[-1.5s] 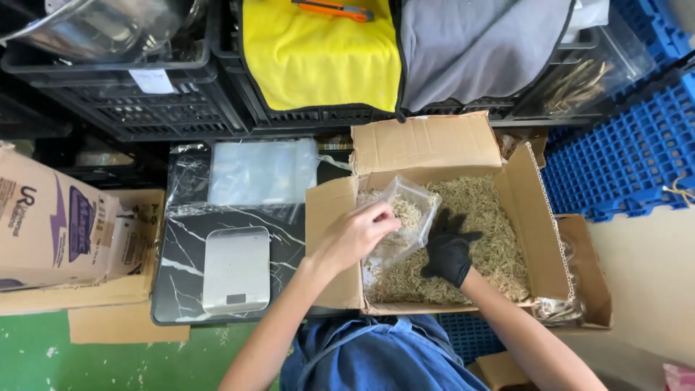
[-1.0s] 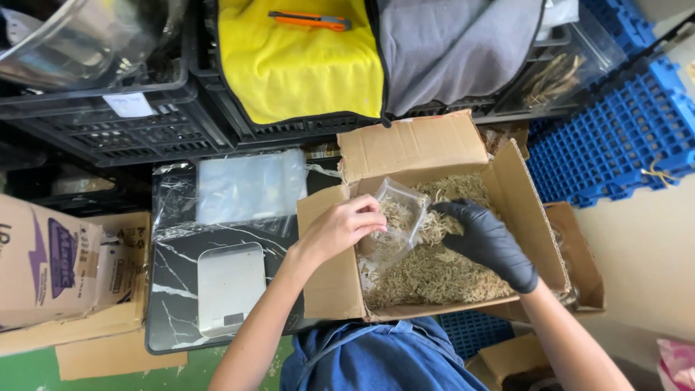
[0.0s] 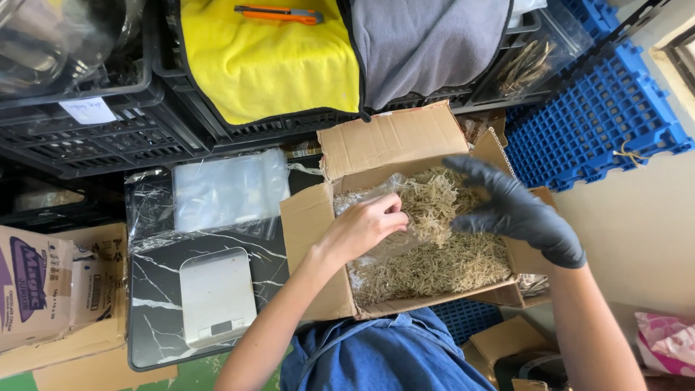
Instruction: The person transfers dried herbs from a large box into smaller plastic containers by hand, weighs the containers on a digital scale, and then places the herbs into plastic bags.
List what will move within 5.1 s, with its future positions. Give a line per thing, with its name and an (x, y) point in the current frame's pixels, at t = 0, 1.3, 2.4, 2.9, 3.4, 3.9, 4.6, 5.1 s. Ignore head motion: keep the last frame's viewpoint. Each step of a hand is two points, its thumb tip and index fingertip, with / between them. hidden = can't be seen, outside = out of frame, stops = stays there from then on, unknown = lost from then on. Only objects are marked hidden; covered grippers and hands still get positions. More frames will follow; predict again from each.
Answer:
clear plastic zip bag of dried herbs: (382, 223) (393, 215) (395, 221) (290, 197) (166, 282) (167, 290) (172, 293) (172, 293)
left hand: (403, 226)/(397, 228) (380, 243)/(372, 165) (396, 250)/(382, 207) (304, 254)/(261, 191) (203, 308)/(135, 276) (197, 330)/(118, 287) (196, 334)/(117, 292) (194, 331)/(123, 291)
right hand: (441, 232)/(438, 157) (413, 235)/(407, 217) (418, 210)/(418, 179) (333, 256)/(309, 171) (192, 311)/(140, 251) (201, 307)/(147, 246) (207, 310)/(157, 249) (157, 297)/(159, 283)

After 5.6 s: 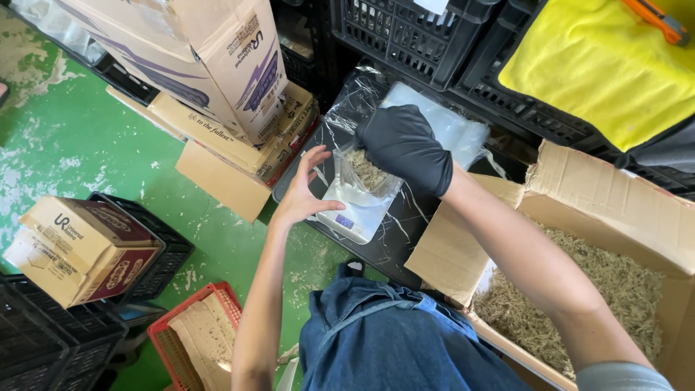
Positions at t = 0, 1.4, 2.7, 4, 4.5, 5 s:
left hand: (348, 208)/(324, 146) (449, 219)/(460, 221) (385, 196)/(403, 194) (423, 207)/(435, 200) (383, 205)/(400, 195) (382, 200)/(402, 194)
right hand: (357, 154)/(370, 140) (423, 172)/(414, 166) (366, 156)/(366, 144) (366, 170)/(363, 151) (371, 159)/(371, 144) (393, 143)/(374, 135)

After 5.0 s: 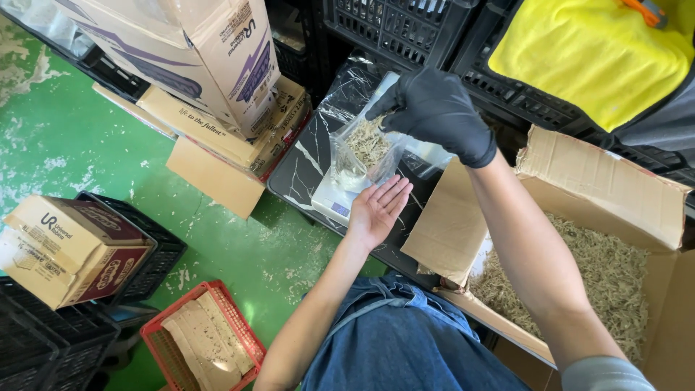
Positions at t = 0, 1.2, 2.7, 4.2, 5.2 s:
clear plastic zip bag of dried herbs: (365, 150) (360, 154) (371, 174) (428, 176) (407, 196)
left hand: (378, 185)/(398, 179) (340, 196)/(336, 191) (368, 206)/(383, 129) (430, 158)/(430, 141) (403, 172)/(399, 180)
right hand: (389, 123)/(371, 115) (487, 230)/(484, 218) (395, 180)/(394, 178) (449, 138)/(448, 142) (426, 161)/(409, 161)

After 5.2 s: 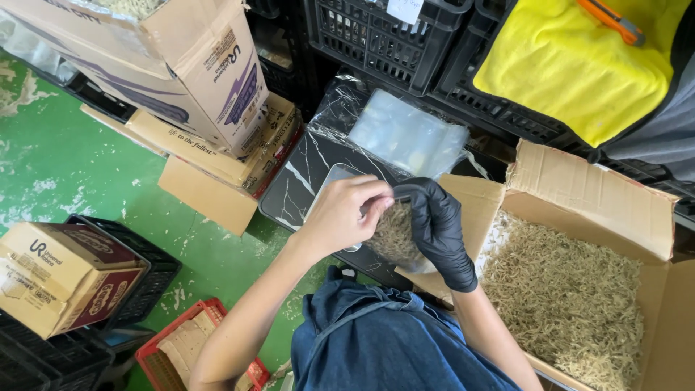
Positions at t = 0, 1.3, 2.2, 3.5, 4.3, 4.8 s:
clear plastic zip bag of dried herbs: (395, 228) (404, 189) (315, 94) (344, 79) stops
clear plastic zip bag: hidden hidden hidden (476, 200) (488, 219) (516, 188)
left hand: (391, 201)/(388, 208) (376, 170)/(371, 176) (287, 79)/(291, 86) (487, 236)/(482, 230) (501, 266)/(494, 271) (506, 267)/(503, 264)
right hand: (414, 189)/(396, 189) (429, 138)/(420, 147) (392, 173)/(406, 138) (487, 218)/(490, 202) (507, 256)/(506, 249) (507, 264)/(493, 274)

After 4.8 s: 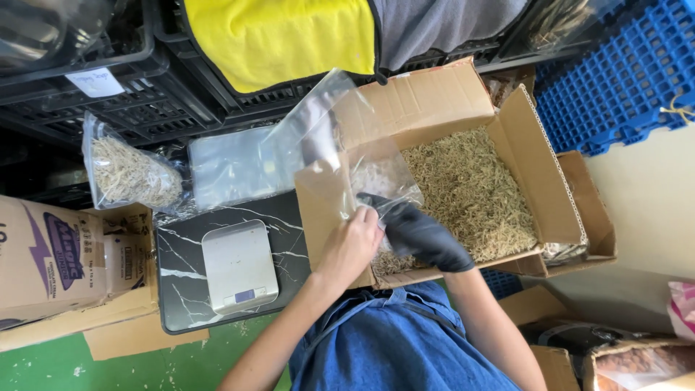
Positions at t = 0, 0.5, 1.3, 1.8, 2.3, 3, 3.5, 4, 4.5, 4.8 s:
clear plastic zip bag: (342, 152) (403, 179) (431, 189) (429, 178) (346, 135) (304, 147) (264, 202) (270, 220) (268, 217) (249, 186)
left hand: (377, 227)/(373, 226) (436, 272)/(413, 270) (356, 148)/(360, 160) (345, 151)/(342, 155) (418, 198)/(455, 185) (390, 208)/(426, 152) (313, 203)/(270, 152) (305, 221)/(259, 180) (302, 215)/(245, 182) (287, 204)/(194, 169)
right hand: (387, 214)/(389, 226) (363, 169)/(348, 173) (455, 212)/(409, 182) (506, 183)/(450, 167) (412, 183)/(409, 124) (374, 174)/(362, 150) (359, 186)/(364, 159) (393, 239)/(379, 233) (392, 275)/(372, 255) (414, 262)/(405, 259)

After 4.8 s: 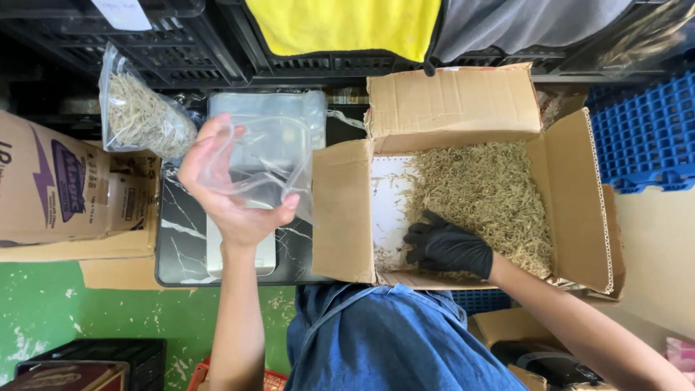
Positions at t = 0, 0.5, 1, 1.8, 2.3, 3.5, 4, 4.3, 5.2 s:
clear plastic zip bag: (269, 168) (321, 184) (413, 157) (409, 171) (410, 169) (461, 194) (462, 188) (447, 185) (411, 177)
left hand: (306, 195)/(214, 139) (321, 230)/(240, 144) (423, 200)/(400, 122) (410, 214)/(403, 150) (406, 209)/(396, 158) (458, 235)/(457, 184) (453, 232)/(448, 178) (444, 230)/(439, 176) (418, 223)/(401, 162)
right hand: (416, 267)/(408, 261) (390, 187)/(379, 172) (425, 243)/(418, 231) (425, 272)/(404, 223) (438, 225)/(433, 186) (485, 210)/(485, 159) (465, 197)/(480, 143) (502, 176)/(502, 153) (424, 199)/(439, 165)

